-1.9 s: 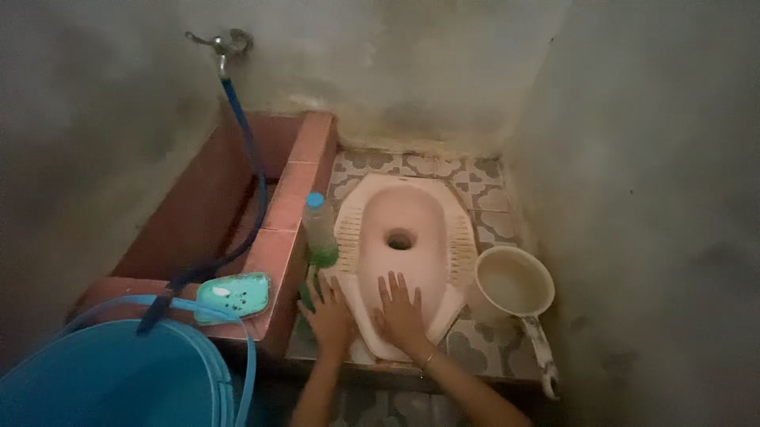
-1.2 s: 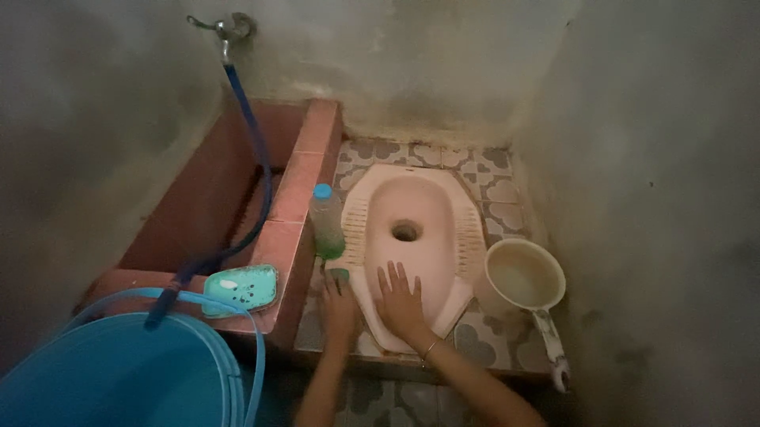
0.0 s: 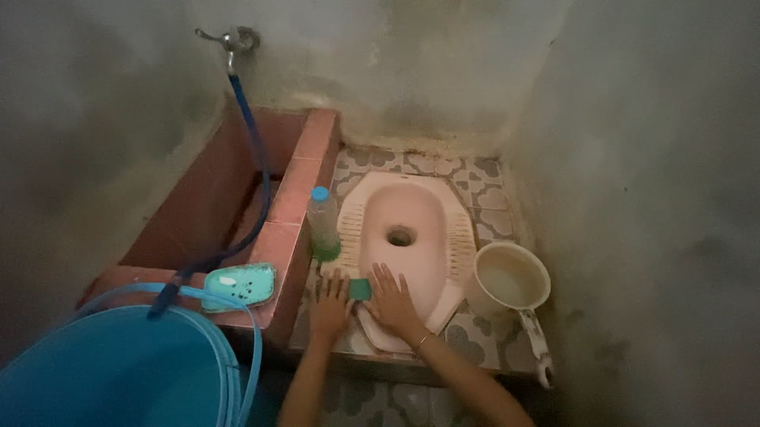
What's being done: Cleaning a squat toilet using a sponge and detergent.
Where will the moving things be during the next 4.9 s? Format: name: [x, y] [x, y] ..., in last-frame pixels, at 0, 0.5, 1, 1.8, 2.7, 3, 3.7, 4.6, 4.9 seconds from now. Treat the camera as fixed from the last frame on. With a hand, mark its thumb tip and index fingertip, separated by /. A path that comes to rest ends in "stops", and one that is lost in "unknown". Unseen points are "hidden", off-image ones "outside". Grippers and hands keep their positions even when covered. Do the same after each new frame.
green sponge: [360, 289] [358, 279] [360, 287] [360, 288] [353, 303] [354, 302] stops
clear detergent bottle with blue cap: [323, 225] [323, 225] [323, 225] [358, 217] [384, 238] [383, 241] [391, 266] [399, 266] [396, 253]
left hand: [353, 299]/[346, 273] [354, 289]/[347, 267] [361, 289]/[351, 264] [368, 294]/[356, 267] [361, 270]/[347, 242] [362, 272]/[347, 244] [359, 270]/[342, 244] stops
right hand: [365, 302]/[371, 271] [365, 289]/[365, 263] [337, 246]/[350, 214] [350, 223]/[364, 205] [375, 242]/[390, 221] [373, 248]/[391, 224] [376, 262]/[385, 242] [382, 266]/[401, 258] [380, 250]/[393, 239]

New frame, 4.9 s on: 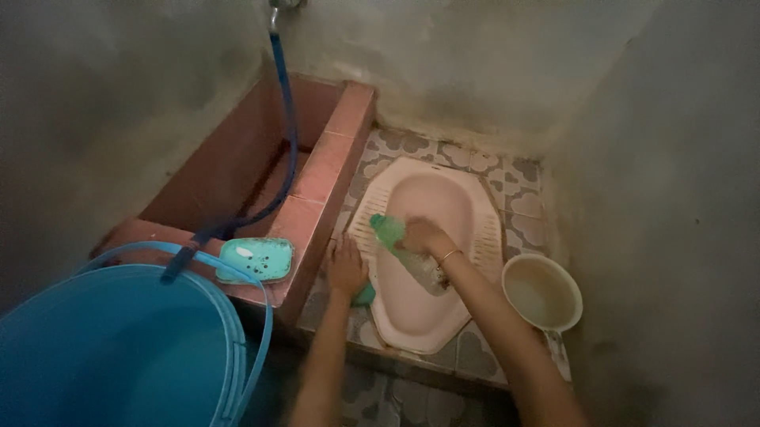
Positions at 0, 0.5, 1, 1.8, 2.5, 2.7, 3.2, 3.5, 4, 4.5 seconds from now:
green sponge: [363, 293] [359, 298] hidden hidden hidden hidden [355, 283] [357, 283] [363, 255] [365, 231]
clear detergent bottle with blue cap: [410, 253] [419, 276] [416, 261] [344, 166] [298, 164] stops
left hand: [366, 260]/[351, 238] [366, 263]/[355, 239] [367, 268]/[357, 242] [366, 265]/[355, 242] [367, 269]/[357, 244] [367, 269]/[356, 245] [352, 280]/[343, 254] [355, 277]/[348, 255] [363, 268]/[357, 247] [364, 246]/[358, 224]
right hand: [395, 249]/[410, 238] [404, 272]/[419, 262] [404, 256]/[420, 236] [334, 180]/[357, 151] [289, 197]/[309, 160] [303, 210]/[326, 170] [369, 291]/[370, 262] [363, 288]/[363, 263] [370, 268]/[371, 243] [372, 243]/[373, 221]

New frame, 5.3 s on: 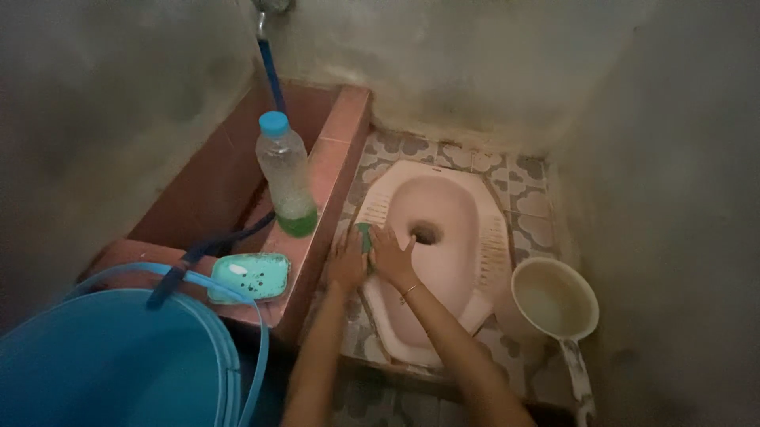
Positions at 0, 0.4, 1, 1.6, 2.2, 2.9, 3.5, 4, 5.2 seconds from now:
green sponge: [365, 238] [363, 247] [359, 253] [364, 257] [368, 237] [375, 235] [366, 261] [362, 247] [362, 257]
left hand: [365, 252]/[357, 230] [363, 263]/[356, 240] [362, 266]/[353, 244] [366, 266]/[354, 252] [368, 249]/[366, 232] [376, 250]/[374, 234] [366, 278]/[364, 260] [368, 259]/[361, 245] [368, 273]/[363, 256]
right hand: [373, 251]/[372, 227] [370, 261]/[370, 237] [369, 265]/[368, 242] [406, 276]/[402, 251] [410, 270]/[410, 244] [412, 267]/[415, 239] [413, 271]/[416, 242] [413, 268]/[417, 239] [416, 266]/[421, 235]

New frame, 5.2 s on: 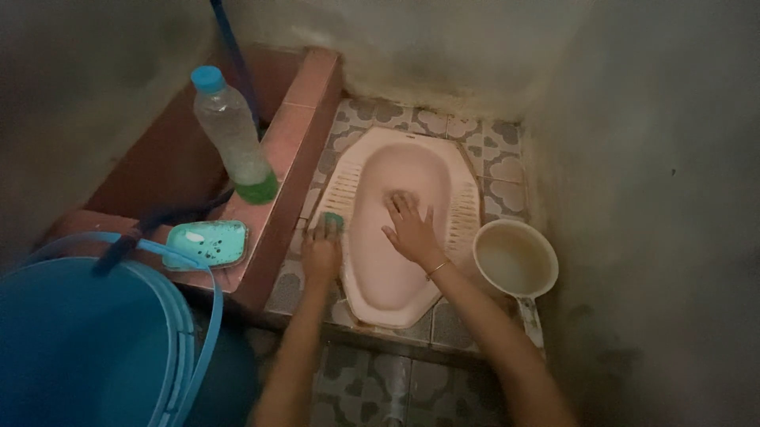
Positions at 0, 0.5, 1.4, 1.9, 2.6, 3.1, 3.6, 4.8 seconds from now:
green sponge: [331, 223] [329, 228] [351, 226] [326, 221] [336, 227] [331, 226] [334, 206] [335, 203]
left hand: [337, 239]/[332, 222] [325, 244]/[327, 225] [354, 235]/[343, 218] [332, 234]/[321, 218] [334, 242]/[331, 223] [334, 241]/[328, 224] [337, 219]/[332, 202] [339, 216]/[333, 201]
right hand: [385, 230]/[389, 198] [383, 229]/[388, 197] [385, 225]/[389, 194] [385, 224]/[390, 194] [388, 225]/[393, 194] [388, 222]/[394, 192] stops

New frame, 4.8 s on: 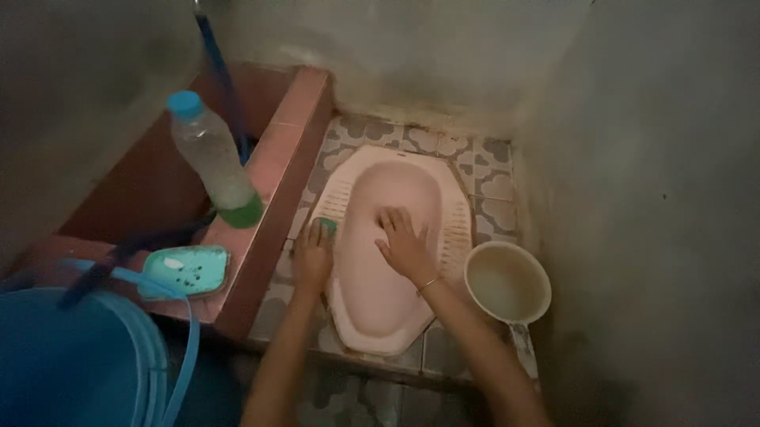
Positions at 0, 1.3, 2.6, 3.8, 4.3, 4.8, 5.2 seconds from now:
green sponge: [324, 228] [326, 240] [333, 205] [324, 243] [326, 228] [327, 209] [327, 204]
left hand: [327, 242]/[322, 226] [328, 254]/[323, 238] [336, 218]/[330, 201] [325, 262]/[322, 241] [329, 239]/[324, 224] [330, 223]/[326, 205] [333, 214]/[325, 199]
right hand: [377, 243]/[384, 211] [376, 251]/[380, 219] [376, 245]/[382, 218] [372, 258]/[377, 226] stops

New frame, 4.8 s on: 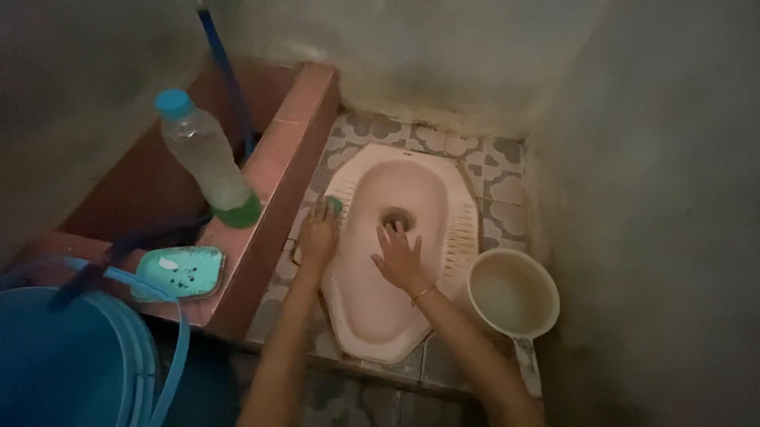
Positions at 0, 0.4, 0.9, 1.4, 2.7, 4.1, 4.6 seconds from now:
green sponge: [331, 208] [332, 202] [326, 228] [330, 249] [339, 243] [303, 238] [343, 239]
left hand: [334, 221]/[330, 204] [337, 213]/[330, 198] [330, 242]/[322, 223] [331, 266]/[325, 245] [336, 263]/[339, 240] [308, 254]/[302, 236] [344, 256]/[342, 236]

